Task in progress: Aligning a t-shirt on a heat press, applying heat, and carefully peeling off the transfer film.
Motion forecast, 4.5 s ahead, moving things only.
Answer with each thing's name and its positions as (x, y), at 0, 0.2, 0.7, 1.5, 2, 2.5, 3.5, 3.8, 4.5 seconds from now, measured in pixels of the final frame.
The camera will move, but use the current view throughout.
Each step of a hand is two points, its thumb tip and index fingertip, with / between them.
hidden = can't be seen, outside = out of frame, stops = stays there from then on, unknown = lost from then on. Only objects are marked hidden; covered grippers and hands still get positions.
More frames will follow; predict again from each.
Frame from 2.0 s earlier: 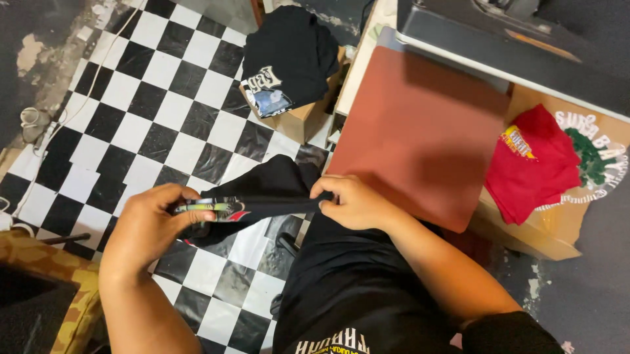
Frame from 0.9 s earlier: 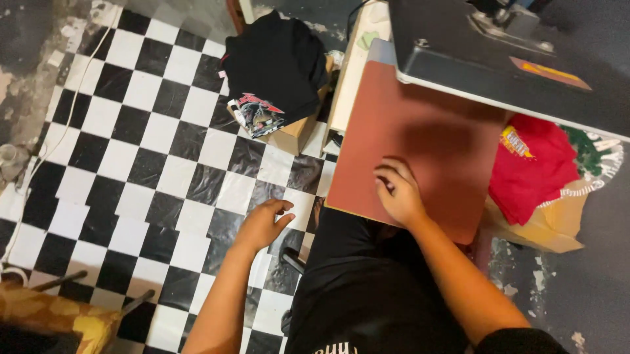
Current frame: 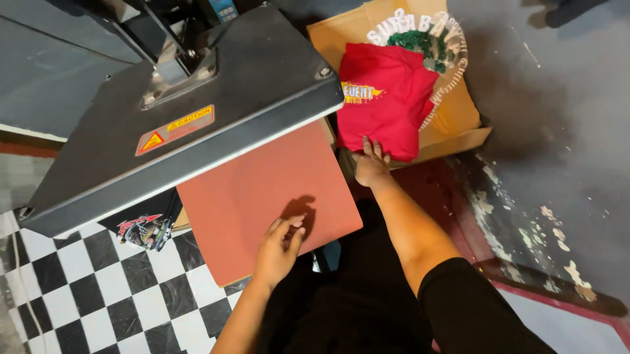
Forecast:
black t-shirt with red logo graphic: (145, 220) (145, 220) (145, 220) (145, 220) (156, 171) (123, 186) (296, 284) (359, 227) (384, 101)
red t-shirt with yellow logo: (384, 100) (388, 100) (389, 100) (350, 132) stops
left hand: (302, 232)/(304, 223) (302, 230)/(304, 220) (299, 238)/(302, 229) (169, 266)/(168, 261) (183, 226)/(182, 231) (132, 228)/(124, 232) (187, 304)/(187, 297) (289, 201)/(286, 197) (314, 184)/(323, 173)
right hand: (359, 168)/(354, 156) (357, 161)/(354, 148) (368, 145)/(369, 131) (177, 253)/(167, 252) (173, 251)/(165, 244) (164, 251)/(146, 225) (341, 299)/(329, 285) (418, 226)/(417, 215) (396, 198)/(393, 187)

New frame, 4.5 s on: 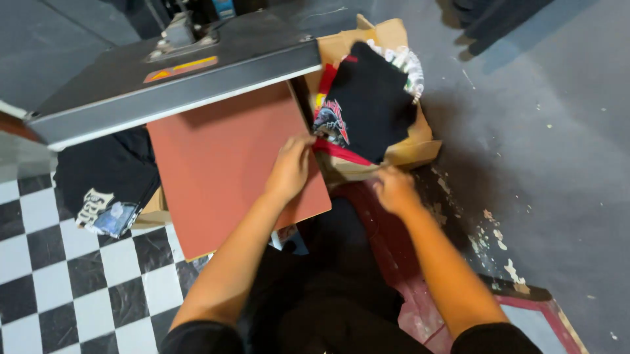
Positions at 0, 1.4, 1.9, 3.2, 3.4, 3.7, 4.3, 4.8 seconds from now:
black Seringai wolf-print t-shirt: (106, 182) (95, 174) outside (248, 222) (228, 208) (211, 213) (256, 216) (265, 206)
left hand: (306, 152)/(316, 143) (146, 212)/(148, 217) outside (187, 224)/(186, 213) (136, 202)/(138, 190) (175, 237)/(168, 225) (226, 282)/(224, 269) (222, 189)/(207, 175)
right hand: (376, 185)/(374, 177) (149, 227)/(146, 224) (104, 212)/(106, 198) (346, 155)/(340, 147) (364, 136)/(355, 122) (382, 161)/(369, 148) (362, 228)/(357, 224) (312, 167)/(312, 150)

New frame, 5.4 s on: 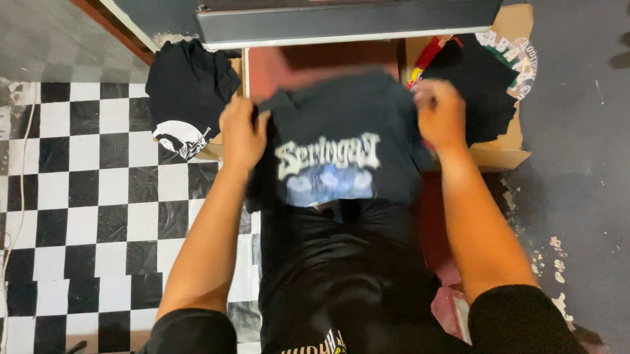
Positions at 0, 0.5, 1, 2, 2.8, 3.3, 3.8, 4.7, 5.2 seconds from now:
black Seringai wolf-print t-shirt: (333, 148) (328, 136) (328, 131) (329, 123) (329, 133) (334, 125) (333, 121) (334, 150) (332, 132)
left hand: (268, 113)/(259, 114) (261, 180)/(248, 179) (251, 169)/(234, 169) (222, 140)/(223, 144) (213, 115)/(216, 113) (261, 166)/(258, 167) (266, 168)/(269, 171) (251, 189)/(240, 190) (232, 143)/(227, 149)
right hand: (417, 96)/(416, 88) (401, 164)/(413, 160) (418, 148)/(419, 148) (453, 126)/(457, 125) (458, 103)/(459, 103) (405, 160)/(406, 158) (439, 148)/(436, 146) (419, 186)/(423, 173) (436, 146)/(443, 137)

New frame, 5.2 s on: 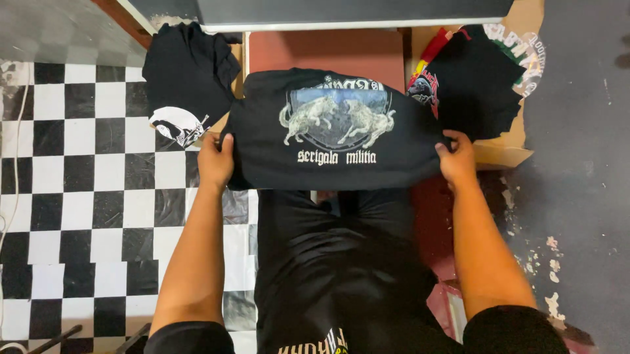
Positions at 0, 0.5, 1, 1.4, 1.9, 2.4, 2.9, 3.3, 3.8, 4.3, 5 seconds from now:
left hand: (231, 136)/(225, 141) (319, 166)/(318, 148) (320, 169)/(312, 155) (320, 180)/(308, 152) (280, 168)/(282, 165) (300, 172)/(286, 149) (284, 151)/(281, 145) (282, 153)/(275, 140) (280, 103)/(278, 101) (300, 179)/(286, 159) (270, 172)/(262, 172)
right hand: (438, 143)/(445, 133) (343, 169)/(343, 149) (337, 165)/(338, 157) (333, 168)/(331, 153) (360, 172)/(358, 170) (351, 163)/(349, 156) (354, 167)/(355, 156) (385, 137)/(391, 121) (388, 111)/(389, 108) (364, 175)/(372, 157) (380, 176)/(375, 169)

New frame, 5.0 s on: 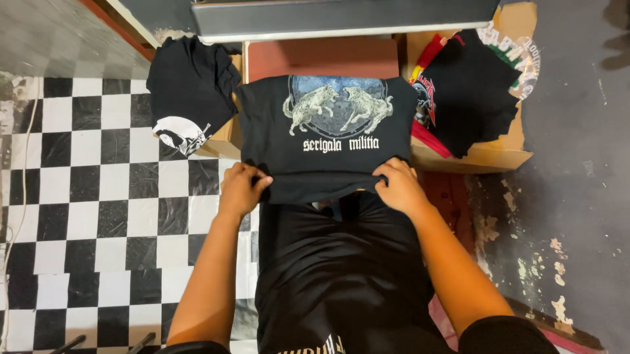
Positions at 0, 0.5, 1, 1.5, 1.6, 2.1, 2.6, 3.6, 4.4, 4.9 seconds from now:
black Seringai wolf-print t-shirt: (330, 131) (331, 135) (330, 134) (335, 134) (335, 134) (330, 138) (335, 128) (332, 145) stops
left hand: (271, 180)/(263, 180) (249, 167)/(245, 169) (263, 182)/(238, 163) (307, 169)/(302, 147) (289, 169)/(282, 153) (246, 168)/(242, 174) (237, 155)/(228, 160) (250, 179)/(234, 166) (317, 174)/(304, 146) (324, 175)/(318, 159)
right hand: (380, 183)/(376, 176) (341, 186)/(342, 182) (311, 167)/(309, 147) (321, 170)/(314, 155) (341, 161)/(336, 149) (407, 165)/(411, 169) (446, 147)/(455, 149) (429, 166)/(437, 157) (363, 169)/(366, 154) (330, 175)/(333, 166)

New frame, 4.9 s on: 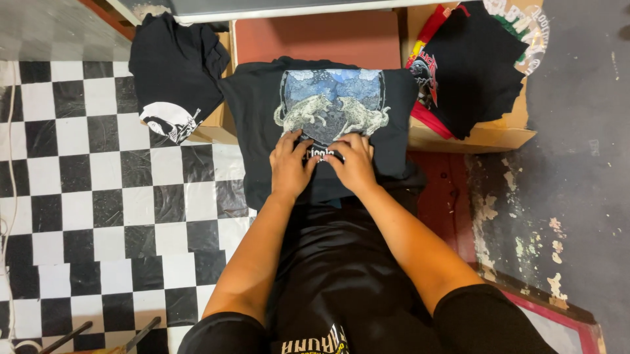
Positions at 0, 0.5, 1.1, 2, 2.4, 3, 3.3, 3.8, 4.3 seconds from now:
black Seringai wolf-print t-shirt: (327, 126) (328, 125) (331, 125) (330, 125) (327, 126) (324, 126) (324, 127) (331, 128) (338, 135)
left hand: (319, 159)/(313, 143) (318, 161)/(312, 142) (319, 163)/(310, 136) (285, 162)/(277, 145) (252, 153)/(245, 156) (252, 151)/(244, 155) (247, 146)/(239, 147) (227, 136)/(226, 140) (214, 150)/(214, 153)
right hand: (325, 159)/(328, 149) (330, 156)/(328, 147) (324, 159)/(318, 152) (370, 152)/(367, 145) (406, 141)/(409, 140) (400, 141)/(399, 138) (396, 132)/(397, 136) (449, 117)/(448, 126) (456, 132)/(458, 124)

